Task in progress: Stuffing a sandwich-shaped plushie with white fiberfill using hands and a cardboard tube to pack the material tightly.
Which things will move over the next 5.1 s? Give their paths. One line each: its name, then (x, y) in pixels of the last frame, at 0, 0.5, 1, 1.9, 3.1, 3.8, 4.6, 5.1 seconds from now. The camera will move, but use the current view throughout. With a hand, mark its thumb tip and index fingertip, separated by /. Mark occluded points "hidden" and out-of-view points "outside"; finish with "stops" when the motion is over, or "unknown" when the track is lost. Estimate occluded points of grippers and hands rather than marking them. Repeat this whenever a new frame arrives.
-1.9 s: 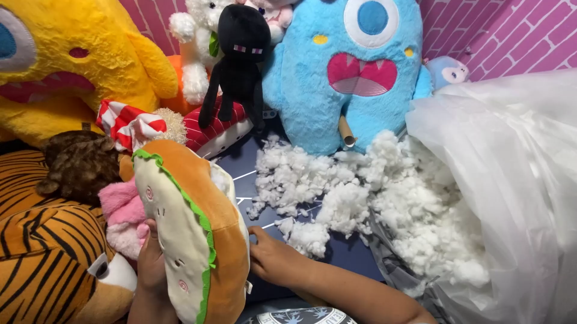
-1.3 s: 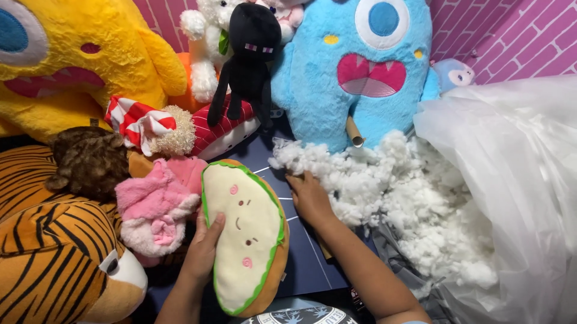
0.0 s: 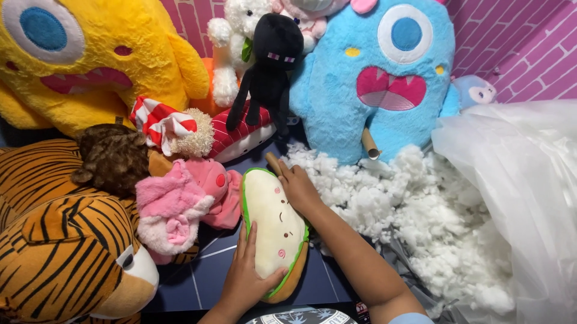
sandwich-shaped plushie: (273, 232) (269, 233) (275, 233) (288, 234) (196, 221) (274, 236) (274, 230) (278, 227)
long brown cardboard tube: (294, 193) (285, 216) (313, 183) (374, 234) (296, 262) (332, 235) (288, 237) (316, 196)
left hand: (285, 271)/(254, 222) (282, 272)/(254, 222) (265, 242)/(247, 224) (239, 244)/(251, 251) (160, 289)/(184, 256) (244, 271)/(265, 265) (285, 264)/(279, 237) (288, 266)/(278, 239)
right hand: (280, 176)/(279, 159) (269, 206)/(263, 187) (303, 172)/(305, 153) (374, 239)/(379, 208) (290, 267)/(277, 248) (313, 203)/(310, 187) (270, 230)/(262, 209) (301, 179)/(302, 156)

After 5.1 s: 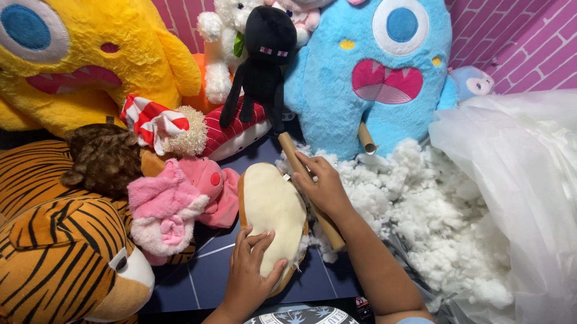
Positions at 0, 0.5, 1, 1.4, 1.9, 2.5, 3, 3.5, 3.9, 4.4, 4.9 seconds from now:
long brown cardboard tube: (311, 191) (308, 209) (392, 234) (438, 276) (328, 217) (323, 245) (334, 232) (324, 243) (361, 264) (378, 297) (327, 228)
left hand: (284, 261)/(274, 235) (285, 262)/(273, 234) (286, 272)/(268, 220) (279, 253)/(250, 214) (278, 251)/(255, 217) stops
right hand: (296, 174)/(296, 150) (293, 192)/(292, 166) (388, 224)/(409, 188) (456, 275)/(454, 276) (313, 210)/(318, 214) (304, 238)/(311, 245) (318, 225)/(322, 230) (308, 236)/(312, 242) (353, 259)/(361, 263) (376, 299)/(378, 299) (310, 221)/(314, 227)

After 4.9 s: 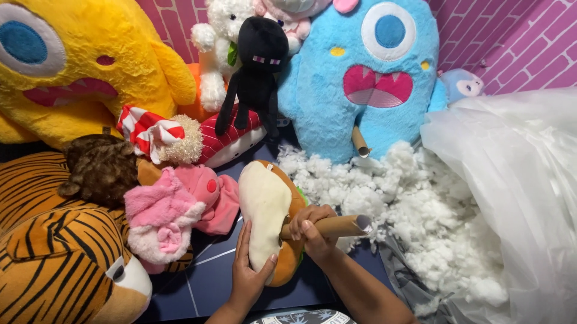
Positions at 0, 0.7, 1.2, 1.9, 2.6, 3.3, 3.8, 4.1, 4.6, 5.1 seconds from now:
sandwich-shaped plushie: (271, 221) (261, 239) (254, 239) (245, 240) (249, 238) stops
long brown cardboard tube: (320, 229) (406, 297) (311, 256) (298, 257) (293, 227) (291, 233) stops
clump of white fiberfill: hidden hidden hidden hidden hidden (332, 203) (332, 203) (332, 203) (329, 196) (319, 169)
left hand: (273, 256)/(250, 223) (245, 267)/(255, 243) unknown
right hand: (303, 222)/(307, 228) (409, 308)/(407, 303) (298, 272)/(287, 249) (274, 259)/(268, 226) (282, 217)/(283, 189) (338, 251)/(316, 223) (331, 233)/(316, 208) (314, 247)/(306, 212) (303, 223)/(300, 194) (331, 185)/(325, 163)

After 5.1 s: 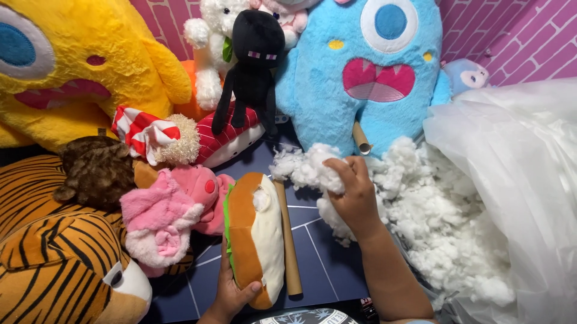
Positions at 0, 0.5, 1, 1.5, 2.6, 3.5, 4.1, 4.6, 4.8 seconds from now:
clump of white fiberfill: (320, 169) (300, 168) (253, 203) (259, 193) (258, 193) (287, 197) (311, 176) (306, 176) (289, 187)
left hand: (257, 283)/(225, 235) (258, 285)/(229, 236) (256, 282)/(226, 241) (262, 281)/(242, 240) stops
right hand: (333, 185)/(327, 163) (297, 180)/(324, 167) (261, 222)/(261, 215) (276, 194)/(260, 187) (269, 221)/(257, 204) (317, 202)/(287, 186) (306, 185)/(319, 149) (329, 183)/(313, 159) (319, 190)/(285, 155)

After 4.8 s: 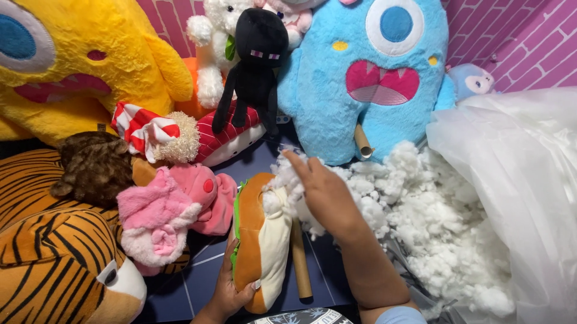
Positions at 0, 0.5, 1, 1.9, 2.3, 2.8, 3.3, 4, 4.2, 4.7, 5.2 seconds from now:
long brown cardboard tube: (298, 243) (298, 243) (298, 243) (298, 243) (301, 270) (391, 211) (331, 178) (303, 185) (332, 189) (330, 190) (314, 190)
clump of white fiberfill: (290, 187) (280, 218) (283, 218) (292, 216) (315, 218) hidden hidden hidden hidden hidden hidden
right hand: (320, 191)/(287, 155) (282, 221)/(266, 219) (273, 207)/(264, 198) (283, 237)/(285, 229) (301, 270)/(290, 270) (418, 214)/(423, 192) (334, 165)/(344, 168) (300, 178)/(311, 180) (325, 182)/(337, 186) (317, 184)/(329, 184) (304, 183)/(314, 186)

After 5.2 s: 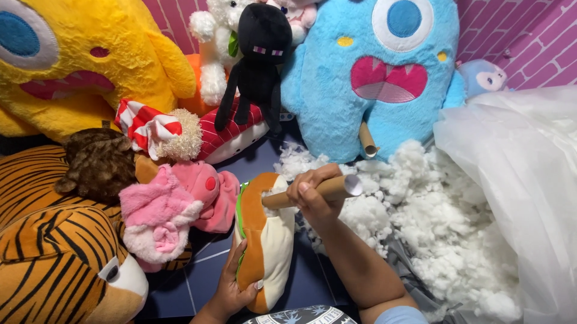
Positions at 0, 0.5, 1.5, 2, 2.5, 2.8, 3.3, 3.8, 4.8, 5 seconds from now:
long brown cardboard tube: (308, 193) (372, 210) (344, 194) (305, 199) (344, 206) (382, 192) (326, 199) (347, 207) (343, 177) (372, 170)
left hand: (258, 282)/(246, 242) (258, 281)/(249, 242) (260, 284)/(254, 246) (259, 282)/(259, 245) (258, 281)/(251, 244) (258, 280)/(250, 244) (262, 282)/(255, 248) (260, 280)/(252, 244) stops
right hand: (303, 184)/(313, 188) (382, 202)/(398, 208) (343, 179)/(354, 182) (286, 192)/(294, 197) (341, 197)/(352, 203) (376, 177)/(388, 182) (314, 192)/(326, 194) (341, 198)/(356, 202) (338, 158)/(348, 160) (368, 153)/(377, 160)

